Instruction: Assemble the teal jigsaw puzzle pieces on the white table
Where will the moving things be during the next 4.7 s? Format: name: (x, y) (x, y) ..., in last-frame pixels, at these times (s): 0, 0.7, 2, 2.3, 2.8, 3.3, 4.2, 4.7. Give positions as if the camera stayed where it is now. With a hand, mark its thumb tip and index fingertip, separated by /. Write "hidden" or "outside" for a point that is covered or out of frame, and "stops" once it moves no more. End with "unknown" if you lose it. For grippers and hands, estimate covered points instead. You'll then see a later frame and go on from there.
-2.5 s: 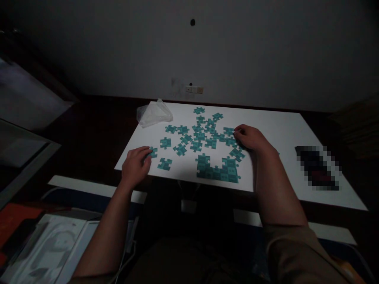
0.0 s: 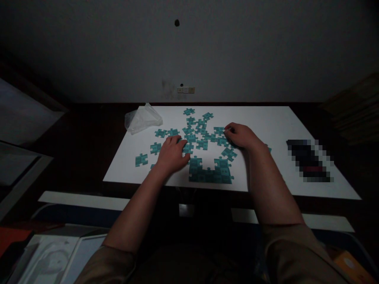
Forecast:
left hand: (187, 154)/(186, 142) (190, 153)/(189, 143) (202, 156)/(201, 145) (154, 152)/(152, 142) (150, 161)/(152, 147) (148, 163)/(151, 148) (151, 157)/(151, 143) (151, 155)/(150, 142)

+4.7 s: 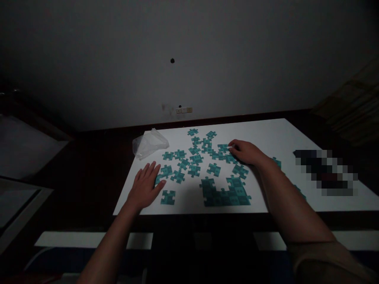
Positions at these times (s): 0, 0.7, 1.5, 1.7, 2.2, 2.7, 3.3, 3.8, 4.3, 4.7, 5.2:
teal jigsaw piece: (194, 151) (194, 151) (196, 147) (193, 153) (202, 161) (196, 168) (218, 166) (226, 163) (231, 164) (246, 183) (241, 186)
left hand: (162, 180)/(159, 166) (163, 170)/(160, 159) (201, 151)/(199, 147) (200, 145)/(194, 146) (200, 153)/(183, 155) (194, 162)/(181, 165) (221, 169)/(212, 167) (236, 211)/(237, 192) (220, 213)/(225, 194) (218, 217)/(226, 198) (221, 216)/(227, 195)
right hand: (230, 148)/(228, 146) (230, 148)/(229, 146) (229, 148)/(227, 146) (229, 148)/(227, 146) (229, 148)/(227, 146) (229, 148)/(227, 146) (226, 165)/(222, 160) (227, 164)/(223, 160) (233, 165)/(230, 160) (248, 180)/(243, 178) (246, 183)/(245, 184)

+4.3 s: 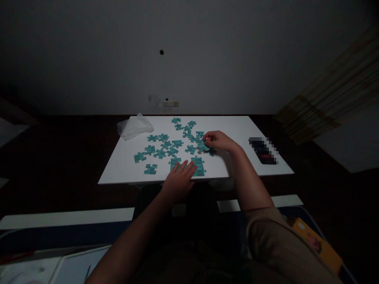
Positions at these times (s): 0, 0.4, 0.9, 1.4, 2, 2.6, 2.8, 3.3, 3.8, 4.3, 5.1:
teal jigsaw piece: (204, 146) (214, 161) (210, 163) (208, 167) (209, 161) (206, 161) (211, 160) (209, 160) (213, 163) (213, 162) (214, 160)
left hand: (192, 182)/(197, 168) (190, 184)/(197, 170) (193, 183)/(198, 168) (194, 182)/(198, 166) (194, 182)/(199, 167) (194, 183)/(199, 168) (193, 183)/(199, 168) (194, 183)/(200, 169) (194, 183)/(199, 168) (194, 188)/(203, 170) (144, 161)/(143, 151)
right hand: (205, 146)/(203, 143) (215, 158)/(212, 157) (213, 159)/(213, 161) (211, 163)/(212, 165) (212, 157)/(213, 158) (211, 157)/(210, 158) (216, 155)/(214, 157) (215, 155)/(213, 157) (217, 158)/(214, 159) (218, 159)/(213, 158) (214, 159)/(211, 158)

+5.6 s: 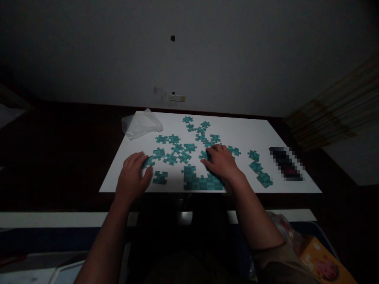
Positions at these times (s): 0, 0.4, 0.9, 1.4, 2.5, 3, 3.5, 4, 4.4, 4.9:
left hand: (149, 166)/(150, 157) (148, 166)/(149, 159) (147, 167)/(148, 156) (158, 163)/(155, 150) (158, 157)/(159, 149) (161, 157)/(161, 147) (160, 156)/(161, 145) (158, 151)/(157, 144) (156, 148)/(152, 146) (159, 149)/(151, 147)
right hand: (203, 159)/(206, 152) (204, 160)/(203, 152) (219, 159)/(216, 156) (235, 166)/(232, 165) (237, 166)/(234, 164) (238, 165)/(238, 163) (242, 165)/(240, 164) (238, 165)/(237, 164) (237, 167)/(232, 167) (236, 170)/(230, 169)

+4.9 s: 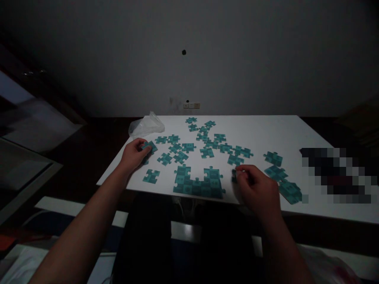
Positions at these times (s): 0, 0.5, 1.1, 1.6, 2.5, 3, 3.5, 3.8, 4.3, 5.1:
teal jigsaw piece: (149, 148) (152, 147) (155, 155) stops
left hand: (153, 147)/(148, 146) (155, 151)/(155, 144) (175, 143)/(178, 134) stops
right hand: (238, 173)/(234, 173) (235, 172)/(232, 174) (197, 140)/(191, 140) (208, 135)/(203, 136) (229, 128)/(228, 130) (229, 128)/(229, 132) (230, 129)/(228, 132) (229, 129)/(228, 132) (230, 131)/(228, 133) (229, 132)/(227, 133)

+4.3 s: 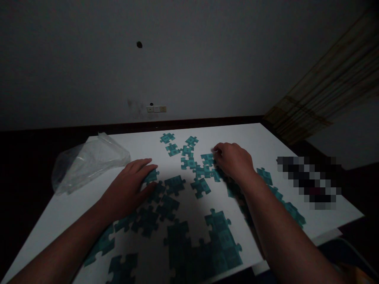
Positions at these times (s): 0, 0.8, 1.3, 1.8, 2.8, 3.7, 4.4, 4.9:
teal jigsaw piece: (168, 138) (168, 138) (168, 138) (168, 138) (168, 138) (168, 138) (168, 138) (173, 129)
left hand: (155, 182)/(156, 167) (153, 181)/(157, 167) (154, 181)/(157, 167) (154, 181)/(157, 167) (153, 182)/(157, 167) (153, 181)/(156, 167) (169, 140)/(164, 130) (178, 130)/(172, 132)
right hand: (219, 152)/(214, 151) (218, 152)/(214, 152) (217, 152)/(213, 151) (217, 153)/(213, 151) (216, 154)/(212, 153) (214, 155)/(211, 153) (208, 155)/(205, 158) (204, 151)/(200, 155)

